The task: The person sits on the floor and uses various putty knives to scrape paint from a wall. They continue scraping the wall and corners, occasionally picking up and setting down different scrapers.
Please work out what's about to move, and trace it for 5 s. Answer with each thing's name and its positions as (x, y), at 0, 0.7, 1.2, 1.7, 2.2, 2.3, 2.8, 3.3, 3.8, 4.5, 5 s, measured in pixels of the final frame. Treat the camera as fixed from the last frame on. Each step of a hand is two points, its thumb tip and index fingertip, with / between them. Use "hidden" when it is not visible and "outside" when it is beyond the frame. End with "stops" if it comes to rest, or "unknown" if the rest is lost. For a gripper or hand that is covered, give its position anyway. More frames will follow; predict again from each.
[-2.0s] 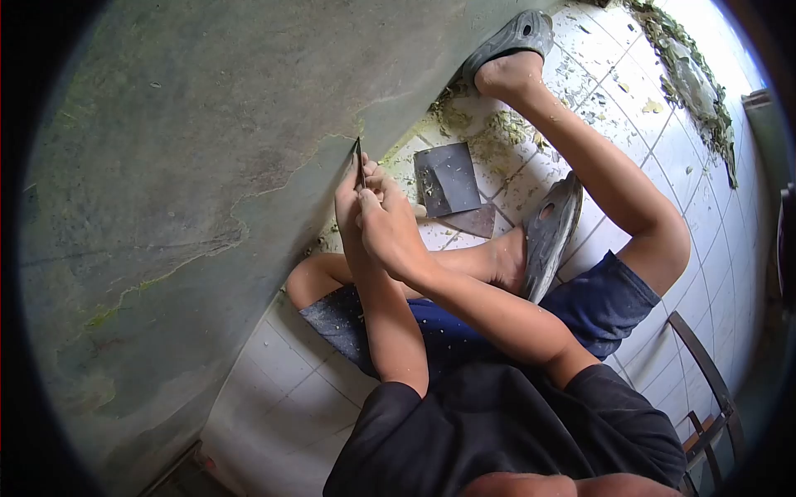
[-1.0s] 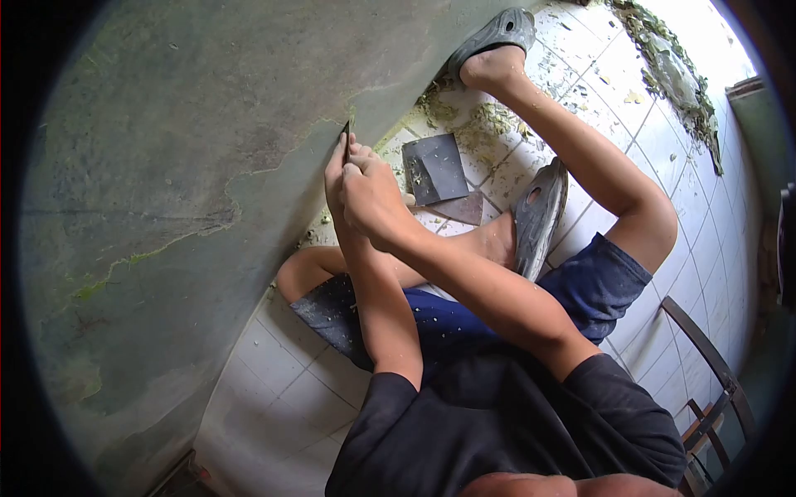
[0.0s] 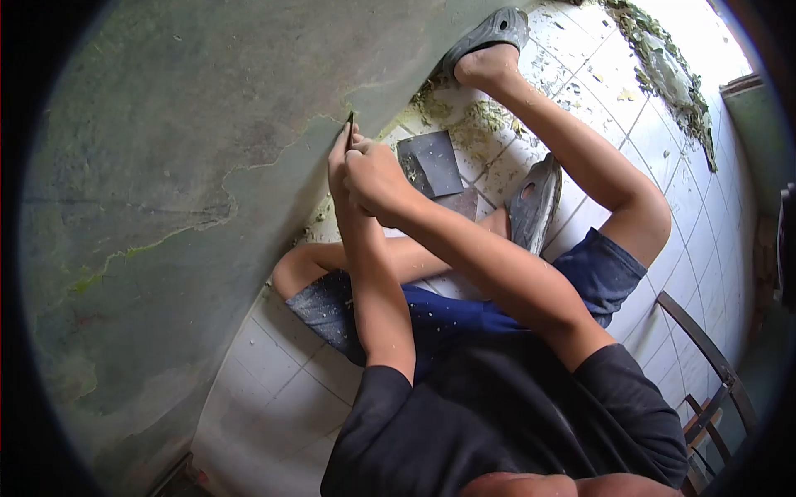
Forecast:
right hand: (350, 159)/(340, 164) (355, 150)/(347, 157) (355, 140)/(349, 152) (357, 144)/(352, 150) (354, 146)/(354, 152) (357, 151)/(355, 150) (361, 146)/(357, 156) (349, 138)/(347, 160) (342, 146)/(345, 167) (353, 149)/(349, 167) (349, 138)/(349, 164)

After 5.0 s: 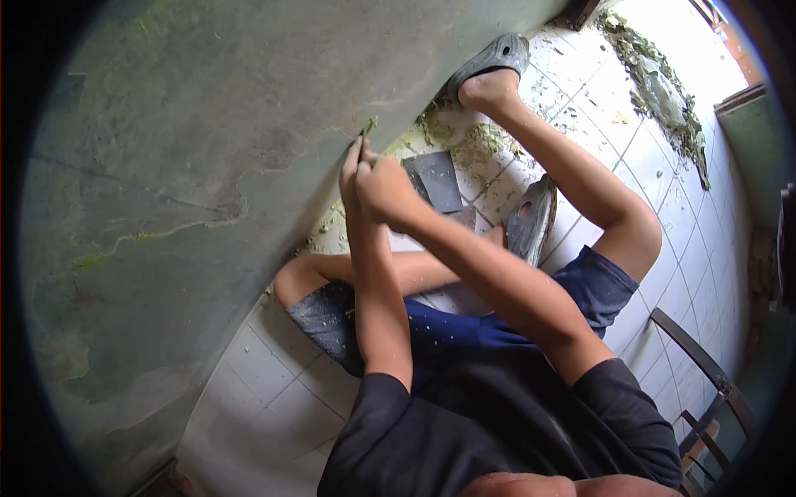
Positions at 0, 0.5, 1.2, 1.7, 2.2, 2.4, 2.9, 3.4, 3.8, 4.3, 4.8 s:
yellow-handled putty knife: (361, 152) (367, 143) (372, 141) (368, 143) (371, 139) (368, 140) (370, 147) (368, 138) (365, 139) (370, 137) (360, 142)
left hand: (352, 145)/(361, 149) (358, 141)/(371, 150) (366, 137)/(376, 142) (363, 134)/(373, 137) (364, 126)/(372, 133) (363, 126)/(371, 137) (365, 143)/(377, 140) (363, 140)/(374, 139) (357, 138)/(371, 140) (362, 141)/(373, 140) (357, 145)/(369, 145)
right hand: (360, 151)/(357, 176) (367, 155)/(362, 167) (371, 158)/(368, 164) (374, 157)/(372, 166) (375, 154)/(372, 171) (374, 156)/(371, 169) (376, 161)/(373, 169) (369, 150)/(368, 158) (370, 159)/(369, 167) (372, 156)/(371, 170) (362, 160)/(362, 168)

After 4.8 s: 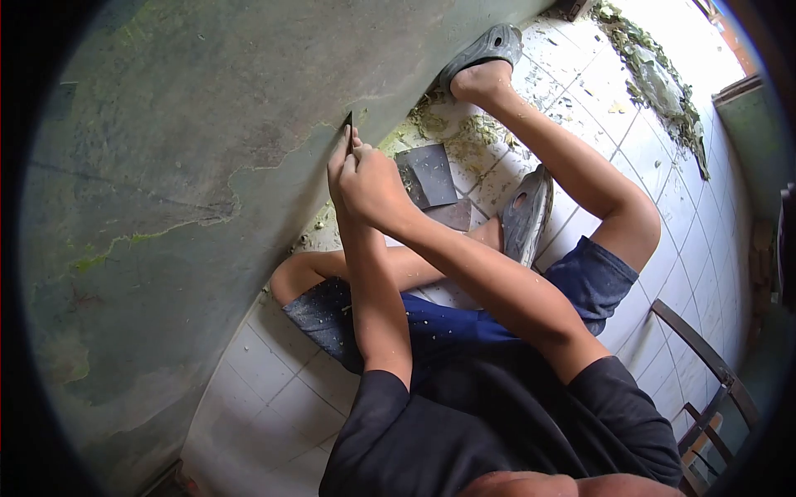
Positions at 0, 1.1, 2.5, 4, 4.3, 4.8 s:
yellow-handled putty knife: (351, 137) (372, 133) (364, 134) (371, 131) (365, 129) (357, 134)
left hand: (349, 140)/(360, 140) (358, 162)/(368, 163) (324, 162)/(334, 159) stops
right hand: (352, 154)/(353, 163) (364, 166)/(376, 143) (363, 163)/(371, 139) (371, 150)/(374, 136) (367, 144)/(364, 127) (356, 147)/(356, 132)

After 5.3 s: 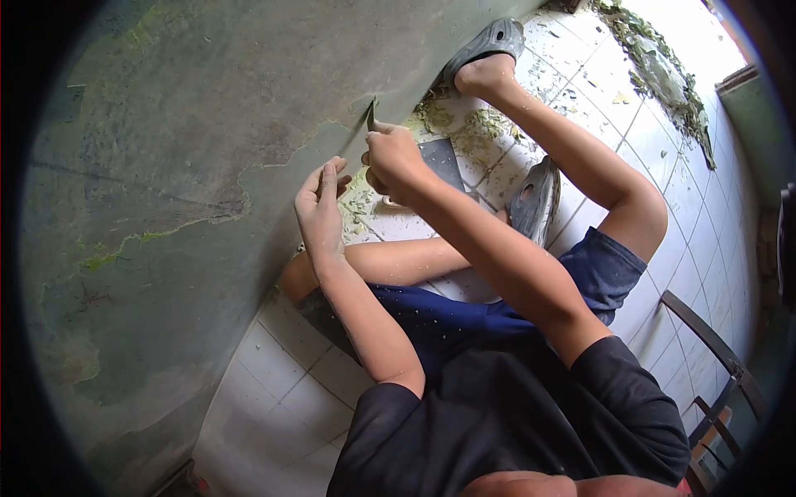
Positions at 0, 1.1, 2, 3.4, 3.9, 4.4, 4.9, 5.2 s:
yellow-handled putty knife: (372, 123) (385, 114) (388, 114) (404, 111) (395, 115) (404, 110) (398, 111) (405, 110)
left hand: (331, 165)/(339, 160) (348, 154)/(356, 152) (352, 155)/(361, 153) (362, 153)/(370, 150) (364, 151)/(372, 150) (374, 149)/(381, 148) stops
right hand: (371, 141)/(364, 125) (391, 121)/(383, 116) (397, 119)/(393, 125) (400, 122)/(392, 110) (401, 120)/(395, 110) stops

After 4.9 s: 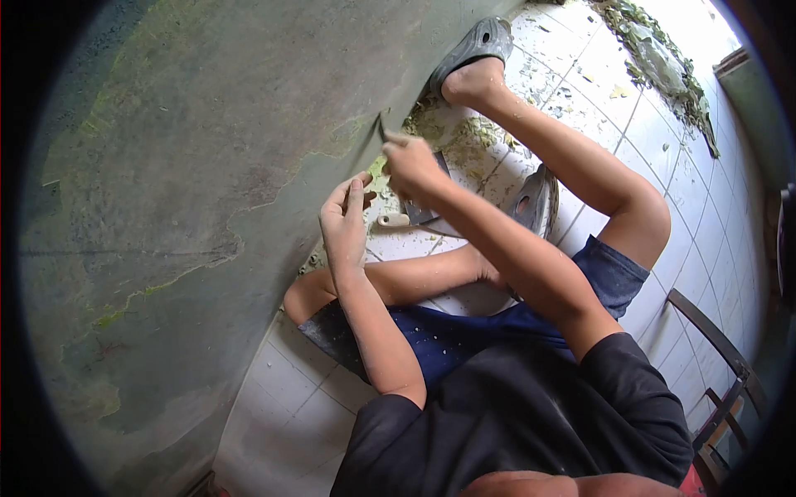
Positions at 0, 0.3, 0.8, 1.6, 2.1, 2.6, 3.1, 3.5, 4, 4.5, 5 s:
yellow-handled putty knife: (383, 133) (390, 131) (389, 131) (394, 127) (385, 126) (393, 115) (388, 118) (397, 116) (383, 154) (372, 160) (376, 154)
left hand: (357, 179)/(366, 175) (358, 178)/(367, 174) (358, 178)/(367, 174) (359, 176)/(368, 172) (360, 177)/(370, 172) (357, 178)/(366, 173) (363, 176)/(372, 172) (350, 179)/(362, 174) (375, 144)/(369, 150) (360, 144)/(359, 152) (362, 136)/(363, 143)
right hand: (385, 144)/(385, 129) (389, 143)/(385, 128) (389, 137)/(387, 122) (392, 139)/(389, 126) (390, 135)/(385, 122) (391, 130)/(383, 119) (393, 127)/(384, 118) (399, 129)/(389, 122) (388, 178)/(398, 176) (378, 185)/(385, 192) (378, 181)/(388, 190)

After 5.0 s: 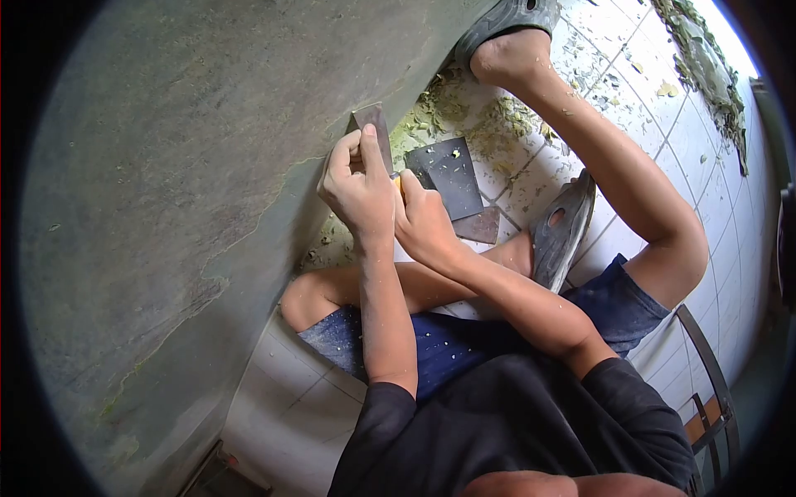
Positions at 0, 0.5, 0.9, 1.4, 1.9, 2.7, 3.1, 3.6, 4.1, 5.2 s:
yellow-handled putty knife: (384, 152) (384, 153) (390, 135) (384, 164) (384, 159) (383, 160) (385, 119) (378, 166) (381, 156) (382, 165)
left hand: (367, 132)/(367, 139) (367, 131)/(365, 141) (379, 111)/(373, 118) (367, 144)/(365, 149) (372, 141)/(369, 152) (369, 145)/(370, 155) (369, 106)/(367, 116) (364, 153)/(365, 162) (367, 139)/(367, 150) (372, 154)/(369, 163)
right hand: (387, 187)/(399, 194) (390, 188)/(401, 194) (393, 169)/(398, 188) (386, 191)/(398, 200) (386, 187)/(399, 196) (386, 190)/(401, 197) (386, 162)/(401, 169) (381, 196)/(397, 204) (382, 185)/(397, 195) (384, 196)/(401, 214)

